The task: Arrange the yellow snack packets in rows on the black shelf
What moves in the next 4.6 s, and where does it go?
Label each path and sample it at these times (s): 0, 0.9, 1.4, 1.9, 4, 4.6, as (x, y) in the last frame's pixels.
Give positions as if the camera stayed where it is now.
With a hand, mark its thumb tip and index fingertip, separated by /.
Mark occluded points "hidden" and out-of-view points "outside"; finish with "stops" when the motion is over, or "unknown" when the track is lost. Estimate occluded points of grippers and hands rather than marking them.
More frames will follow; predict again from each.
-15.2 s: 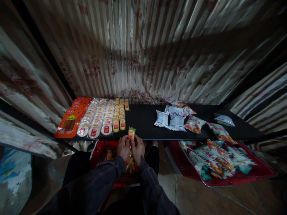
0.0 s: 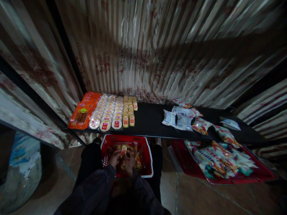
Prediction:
small yellow snack packet with red label: (123, 151) (136, 141) (141, 133) (142, 125) (138, 107) (138, 107)
left hand: (122, 153)/(122, 151) (134, 145)/(133, 142) (138, 136)/(138, 134) (139, 130)/(141, 127) (141, 118)/(142, 112) (136, 118)/(135, 112)

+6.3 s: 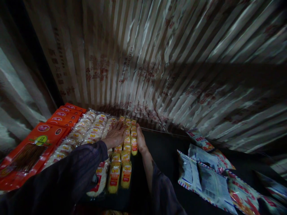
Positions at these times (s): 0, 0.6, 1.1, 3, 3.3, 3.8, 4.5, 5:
left hand: (126, 132)/(126, 126) (126, 132)/(126, 126) (124, 162)/(125, 145) outside outside/(107, 214) (108, 197)/(113, 178) (110, 187)/(114, 168) (107, 187)/(113, 166)

